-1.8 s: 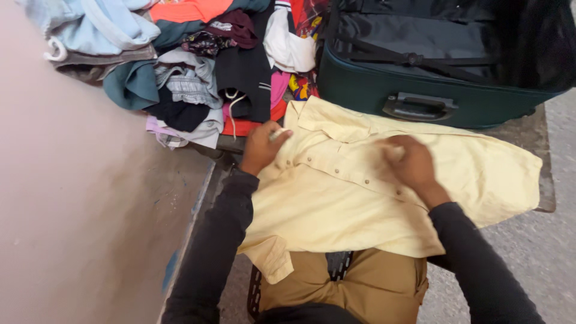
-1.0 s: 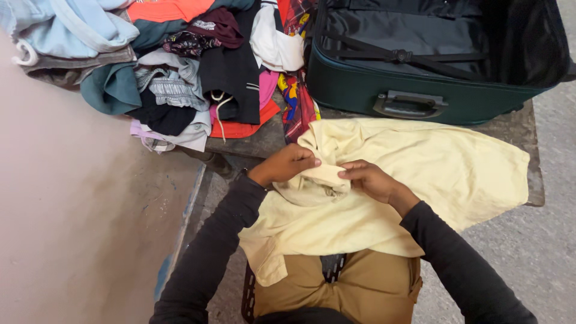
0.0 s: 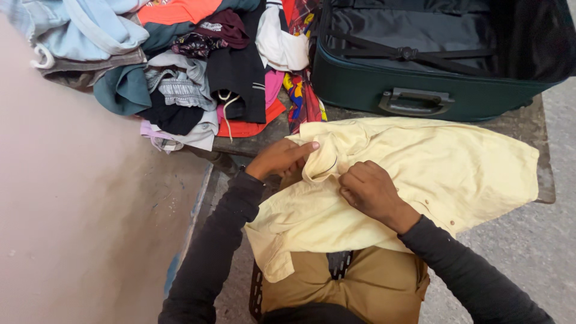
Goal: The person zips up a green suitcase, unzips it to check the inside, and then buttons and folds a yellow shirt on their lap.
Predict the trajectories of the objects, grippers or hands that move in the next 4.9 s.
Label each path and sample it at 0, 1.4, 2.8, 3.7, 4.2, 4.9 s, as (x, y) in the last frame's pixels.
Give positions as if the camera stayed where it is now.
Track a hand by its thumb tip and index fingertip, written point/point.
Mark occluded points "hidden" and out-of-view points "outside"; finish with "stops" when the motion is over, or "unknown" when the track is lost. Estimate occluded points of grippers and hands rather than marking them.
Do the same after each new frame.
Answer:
left hand: (314, 146)/(302, 165) (324, 142)/(307, 136) (296, 150)/(292, 139) (280, 134)/(282, 128) (303, 149)/(299, 146) (289, 103)/(285, 98)
right hand: (344, 188)/(347, 186) (339, 193)/(338, 195) (333, 200)/(334, 194) (429, 140)/(444, 133) (455, 130)/(478, 118) (450, 129)/(465, 119)

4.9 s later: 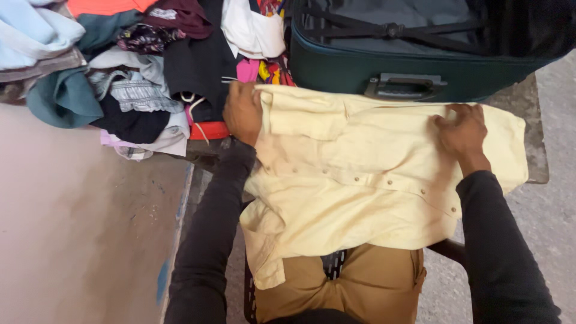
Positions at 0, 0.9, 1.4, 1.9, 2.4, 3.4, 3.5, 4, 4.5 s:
pale yellow button-up shirt: (373, 176) (363, 176) (372, 172) (374, 178) (363, 168) (361, 174) (362, 171) (361, 180) (344, 199)
left hand: (260, 94)/(255, 87) (263, 111)/(272, 103) (290, 92)/(285, 85) (301, 93)/(298, 91) (282, 84)/(269, 86) (283, 97)/(282, 93) (279, 78)/(278, 74) (263, 130)/(266, 119) (283, 151)/(281, 136)
right hand: (435, 118)/(451, 106) (345, 142)/(342, 135) (476, 125)/(477, 120) (490, 117)/(496, 111) (504, 105)/(507, 107) (496, 113)/(499, 111) (509, 109)/(513, 109) (536, 150)/(534, 152) (454, 184)/(466, 168)

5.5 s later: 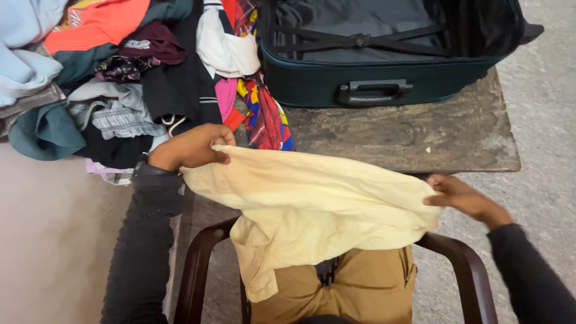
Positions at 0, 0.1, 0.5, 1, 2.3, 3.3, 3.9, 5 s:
pale yellow button-up shirt: (315, 202) (322, 199) (340, 161) (346, 159) (336, 156) (338, 163) (342, 155) (346, 145)
left hand: (228, 164)/(230, 150) (230, 157)/(232, 143) (246, 97)/(243, 87) (257, 125)/(249, 117) (243, 174)/(243, 174) (261, 210)/(254, 194) (329, 241)/(338, 222) (303, 170)/(304, 168)
right hand: (427, 198)/(426, 193) (445, 188)/(443, 179) (457, 102)/(473, 80) (411, 119)/(429, 100) (302, 234)/(284, 224) (302, 171)/(298, 140) (414, 196)/(426, 189) (438, 145)/(451, 137)

